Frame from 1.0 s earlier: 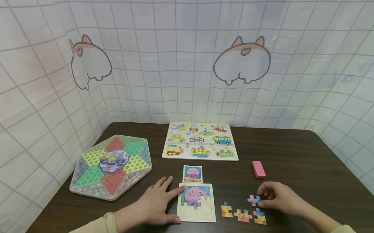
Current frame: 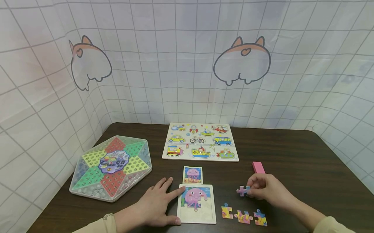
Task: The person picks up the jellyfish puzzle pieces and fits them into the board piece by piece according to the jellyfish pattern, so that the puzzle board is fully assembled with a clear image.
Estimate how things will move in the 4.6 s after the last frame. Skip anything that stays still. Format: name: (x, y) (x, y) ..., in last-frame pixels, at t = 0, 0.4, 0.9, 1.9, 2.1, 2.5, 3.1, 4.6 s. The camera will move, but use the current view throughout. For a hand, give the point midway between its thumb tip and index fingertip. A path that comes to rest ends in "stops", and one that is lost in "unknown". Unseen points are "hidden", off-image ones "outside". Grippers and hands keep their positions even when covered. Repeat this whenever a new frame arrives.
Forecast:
pink and blue jigsaw piece: (244, 191) (229, 190) (211, 198) (204, 200) (205, 201) (205, 202) (204, 202) hidden
right hand: (244, 187) (228, 185) (212, 192) (207, 196) (207, 195) (205, 195) (207, 196) (200, 199)

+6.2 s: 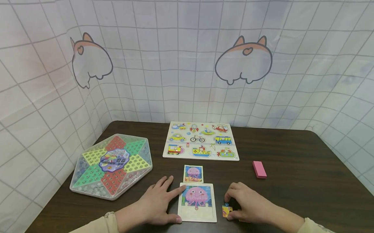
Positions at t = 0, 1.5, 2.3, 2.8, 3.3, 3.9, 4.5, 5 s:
yellow corner jigsaw piece: (227, 211) (208, 205) (186, 210) stops
right hand: (224, 208) (207, 199) (187, 204) (187, 206) (188, 203) (190, 216) stops

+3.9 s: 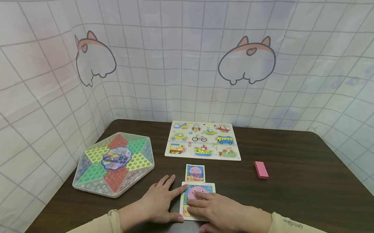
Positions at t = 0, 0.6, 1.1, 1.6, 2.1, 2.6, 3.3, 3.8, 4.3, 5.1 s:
pink and yellow jigsaw piece: (245, 217) (245, 217) (245, 217) (245, 217) (245, 217) (245, 216) (242, 214) (238, 209) (223, 203) (198, 210)
right hand: (192, 215) (190, 217) (191, 215) (208, 198) (239, 198) (243, 210) (241, 208) (236, 203) (224, 200) (202, 205)

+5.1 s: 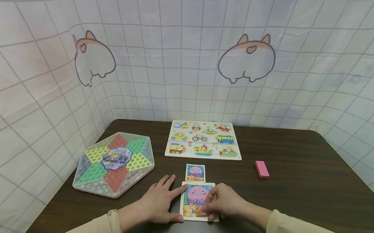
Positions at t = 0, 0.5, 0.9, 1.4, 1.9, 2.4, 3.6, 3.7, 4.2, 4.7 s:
right hand: (202, 205) (201, 206) (202, 205) (201, 205) (200, 211) (196, 218) (197, 207) (197, 206) (199, 202) (230, 193)

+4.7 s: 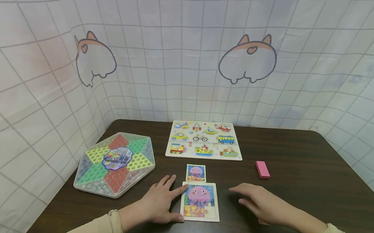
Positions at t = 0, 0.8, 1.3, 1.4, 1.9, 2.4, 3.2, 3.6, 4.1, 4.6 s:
blue and yellow corner jigsaw piece: (263, 215) (263, 215) (262, 215) (261, 214) (253, 209) (222, 207) (211, 211) (209, 212) stops
right hand: (230, 193) (261, 207) (257, 210) (256, 210) (245, 204) (220, 203) (209, 205) (210, 206) (209, 203) (211, 202)

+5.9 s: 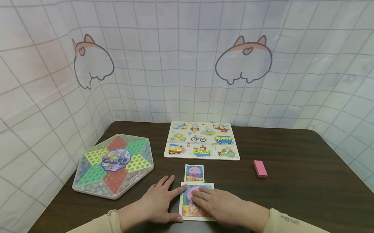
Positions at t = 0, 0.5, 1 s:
right hand: (199, 202) (207, 209) (208, 209)

